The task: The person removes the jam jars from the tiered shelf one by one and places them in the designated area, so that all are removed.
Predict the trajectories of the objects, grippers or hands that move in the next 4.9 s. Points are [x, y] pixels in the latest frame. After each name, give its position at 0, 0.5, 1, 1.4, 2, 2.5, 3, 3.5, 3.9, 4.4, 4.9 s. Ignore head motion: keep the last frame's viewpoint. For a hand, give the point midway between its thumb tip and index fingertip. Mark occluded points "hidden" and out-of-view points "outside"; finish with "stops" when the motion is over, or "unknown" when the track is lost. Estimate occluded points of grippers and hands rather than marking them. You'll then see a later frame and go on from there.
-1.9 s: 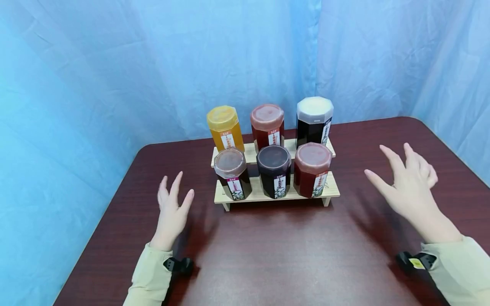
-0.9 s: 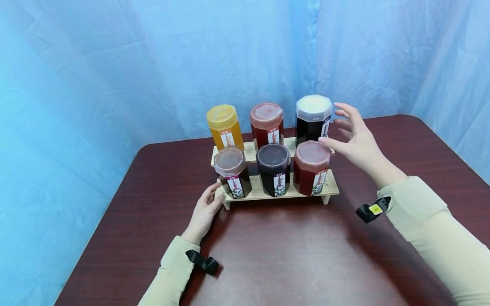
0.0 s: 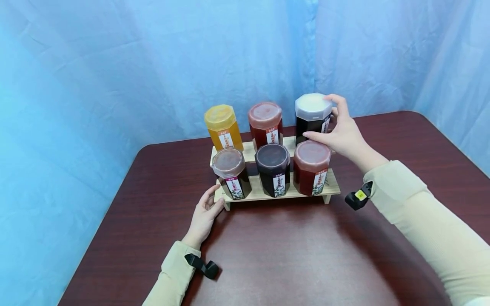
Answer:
dark jam jar with white lid: [312, 119] [313, 119] [320, 119] [337, 124] [368, 132] [378, 143] [390, 152] [401, 157] [408, 156] [414, 152] [419, 147]
right hand: [318, 116] [317, 116] [325, 116] [345, 119] [377, 127] [387, 136] [397, 144] [409, 144] [415, 145] [419, 143] [427, 139]

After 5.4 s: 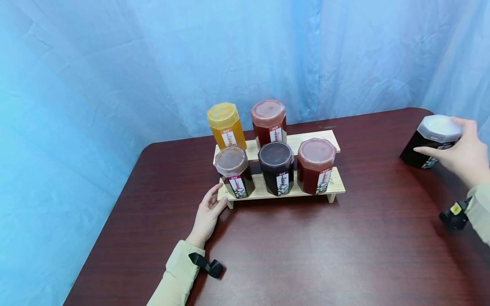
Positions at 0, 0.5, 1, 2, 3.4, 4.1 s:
right hand: [440, 132] [443, 130] [442, 129] [454, 128] [355, 132] [321, 123]

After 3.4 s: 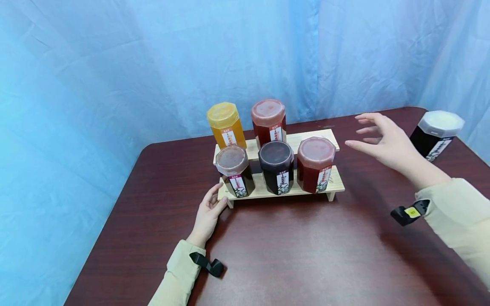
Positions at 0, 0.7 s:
right hand: [354, 131] [320, 122]

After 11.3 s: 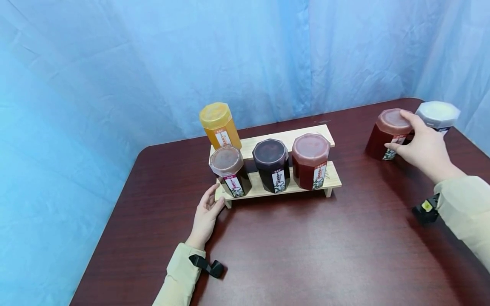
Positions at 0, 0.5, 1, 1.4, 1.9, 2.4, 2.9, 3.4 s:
right hand: [395, 127] [395, 127] [396, 127] [400, 132] [395, 140] [379, 145] [366, 131] [336, 110]

